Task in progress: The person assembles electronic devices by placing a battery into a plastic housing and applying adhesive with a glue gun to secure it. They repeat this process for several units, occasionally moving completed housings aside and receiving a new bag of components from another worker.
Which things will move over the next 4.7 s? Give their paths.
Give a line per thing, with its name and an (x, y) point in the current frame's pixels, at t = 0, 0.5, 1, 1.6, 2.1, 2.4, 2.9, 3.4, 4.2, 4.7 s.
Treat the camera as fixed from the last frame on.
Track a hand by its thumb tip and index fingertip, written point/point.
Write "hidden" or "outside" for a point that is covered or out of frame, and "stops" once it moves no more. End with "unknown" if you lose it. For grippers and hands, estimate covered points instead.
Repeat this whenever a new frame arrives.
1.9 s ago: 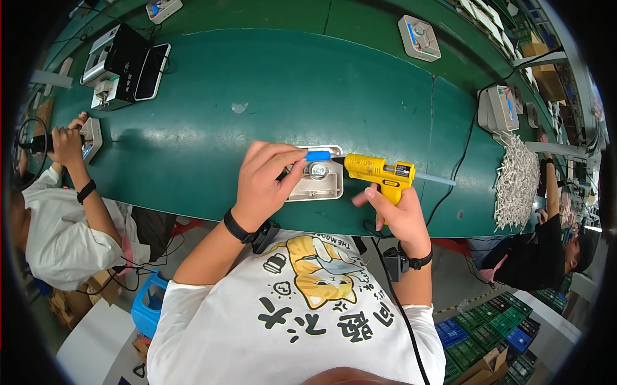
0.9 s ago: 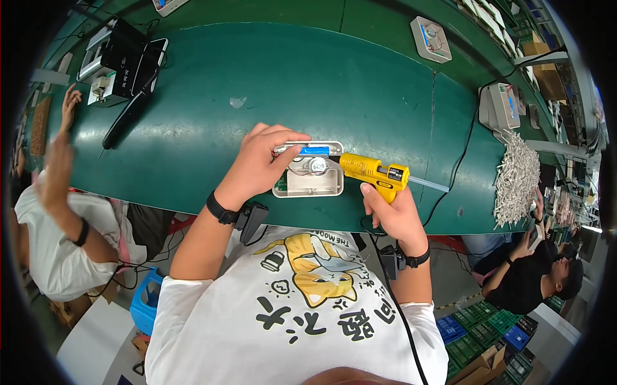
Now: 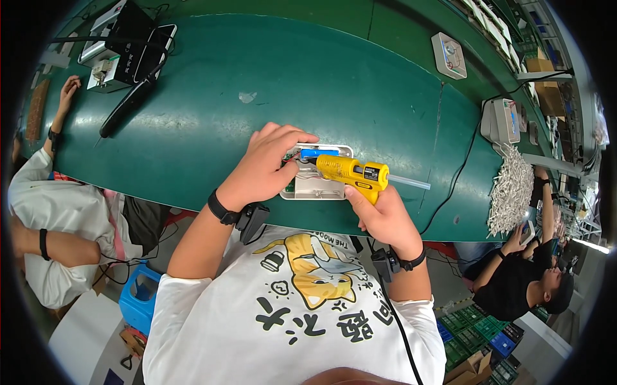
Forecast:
yellow hot glue gun: (353, 172) (364, 167) (428, 189) (429, 184) (428, 187) (429, 187) (433, 186) (423, 194) (363, 175) (397, 191)
white plastic housing: (316, 172) (319, 173) (346, 86) (459, 30) stops
white plastic housing: outside outside outside outside outside (370, 59) (346, 192) (334, 188) (335, 179) (335, 179)
blue cylindrical battery: (319, 153) (321, 154) (348, 70) (448, 24) stops
blue cylindrical battery: outside outside outside outside outside (485, 75) (349, 178) (344, 173) (323, 146) (347, 162)
left hand: (287, 165)/(313, 143) (284, 158)/(301, 139) (287, 84)/(298, 66) (238, 3)/outside outside (282, 85)/(265, 67) (317, 177)/(310, 167) (318, 172)/(319, 160) (308, 153)/(306, 142) (328, 168)/(335, 154)
right hand: (347, 190)/(346, 197) (357, 187)/(350, 187) (415, 201)/(414, 193) (417, 193)/(415, 186) (415, 193)/(413, 188) (416, 195)/(414, 189) (422, 196)/(417, 189) (414, 207)/(409, 197) (356, 191)/(353, 191) (387, 203)/(380, 204)

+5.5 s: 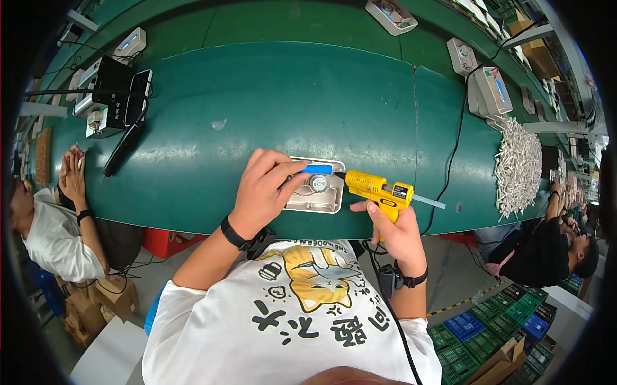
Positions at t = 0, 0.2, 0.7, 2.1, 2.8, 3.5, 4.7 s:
yellow hot glue gun: (379, 190) (377, 186) (380, 192) (355, 179) (412, 182) (420, 177) (421, 180)
white plastic housing: (312, 186) (312, 186) (313, 185) (310, 185) (310, 185) (298, 74) (352, 8)
white plastic housing: (130, 43) (130, 43) (130, 43) (130, 43) (130, 43) (130, 43) (251, 87)
blue cylindrical battery: (316, 169) (318, 168) (320, 168) (300, 166) (313, 169) (289, 61) (338, 4)
blue cylindrical battery: (126, 44) (126, 44) (126, 44) (126, 44) (126, 44) (126, 44) (257, 68)
left hand: (305, 178)/(301, 169) (299, 171)/(297, 161) (301, 168)/(302, 160) (286, 178)/(303, 159) (300, 167)/(309, 160) (263, 81)/(269, 77) (237, 116)/(228, 113)
right hand: (370, 204)/(365, 205) (368, 200)/(361, 199) (369, 203)/(364, 201) (346, 195)/(341, 195) (404, 195)/(393, 189) (415, 189)/(405, 180) (414, 191)/(405, 181)

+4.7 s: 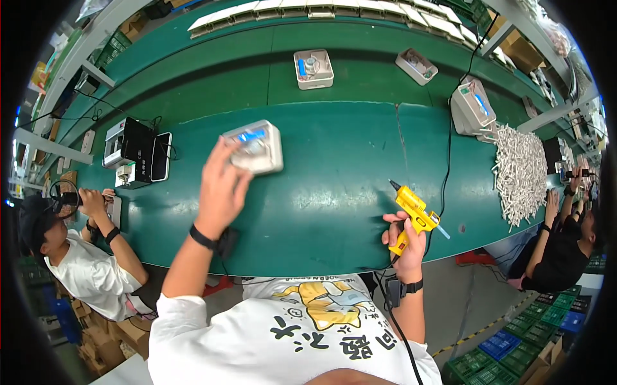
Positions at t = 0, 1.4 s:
yellow hot glue gun: (415, 209) (357, 229)
white plastic housing: (253, 148) (299, 224)
blue cylindrical battery: (251, 136) (267, 198)
left hand: (245, 172)/(238, 171) (280, 201)/(278, 199)
right hand: (409, 220)/(400, 213) (354, 243)/(347, 242)

